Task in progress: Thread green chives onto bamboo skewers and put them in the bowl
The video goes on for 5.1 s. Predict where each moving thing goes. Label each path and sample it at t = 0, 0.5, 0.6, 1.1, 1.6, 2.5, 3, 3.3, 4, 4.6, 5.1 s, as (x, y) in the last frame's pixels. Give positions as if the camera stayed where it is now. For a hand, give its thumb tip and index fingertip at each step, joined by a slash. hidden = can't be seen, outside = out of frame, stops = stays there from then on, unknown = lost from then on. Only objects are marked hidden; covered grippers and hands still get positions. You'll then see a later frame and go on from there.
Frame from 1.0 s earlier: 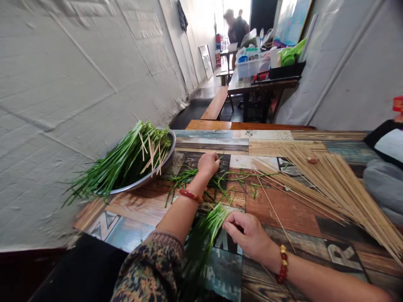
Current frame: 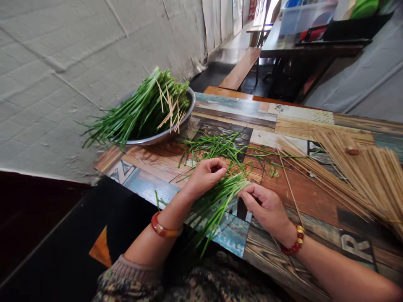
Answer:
single green chive stalk: hidden hidden hidden hidden hidden hidden hidden hidden (212, 149) (190, 169) (192, 189)
left hand: (227, 171)/(227, 175) (228, 171)/(226, 177) (228, 171)/(226, 176) (227, 171)/(225, 175) (226, 171)/(226, 176) (225, 177)/(230, 180) (234, 176)/(228, 181) (237, 182)/(229, 185) (227, 139)/(226, 142) (218, 157)/(215, 159) (226, 172)/(225, 178)
right hand: (242, 194)/(240, 201) (242, 193)/(240, 199) (242, 193)/(240, 200) (242, 193)/(241, 200) (242, 193)/(240, 200) (242, 194)/(240, 201) (241, 195)/(240, 203) (241, 197)/(244, 210) (237, 195)/(237, 203) stops

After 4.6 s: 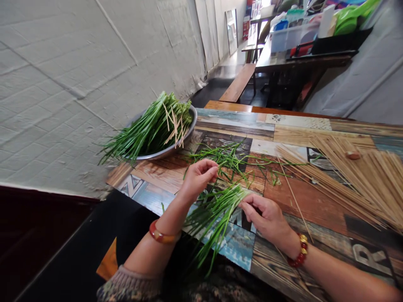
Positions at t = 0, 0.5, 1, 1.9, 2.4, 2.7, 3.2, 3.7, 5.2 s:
single green chive stalk: (195, 180) (197, 199) (197, 199) (197, 199) (197, 199) (197, 199) (196, 199) (196, 199) hidden
left hand: (220, 168)/(218, 169) (229, 182)/(228, 188) (231, 184)/(230, 190) (230, 182)/(229, 187) (229, 184)/(229, 189) (229, 183)/(228, 186) (228, 183)/(228, 184) (228, 181)/(228, 187) (234, 188)/(226, 202)

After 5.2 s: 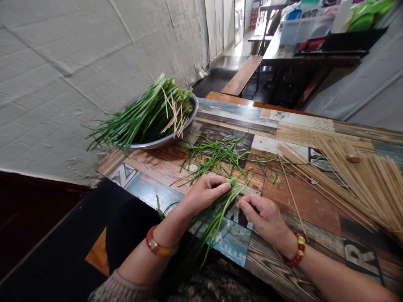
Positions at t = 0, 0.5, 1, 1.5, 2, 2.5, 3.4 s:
clump of loose chive pieces: (217, 154) (217, 154) (217, 154) (223, 152) (226, 141) (222, 147) (222, 147)
left hand: (233, 185)/(224, 198) (238, 186)/(221, 199) (229, 175)/(230, 180) (218, 151)/(219, 140) (219, 117)/(219, 121) (199, 147)/(199, 141) (224, 163)/(225, 167)

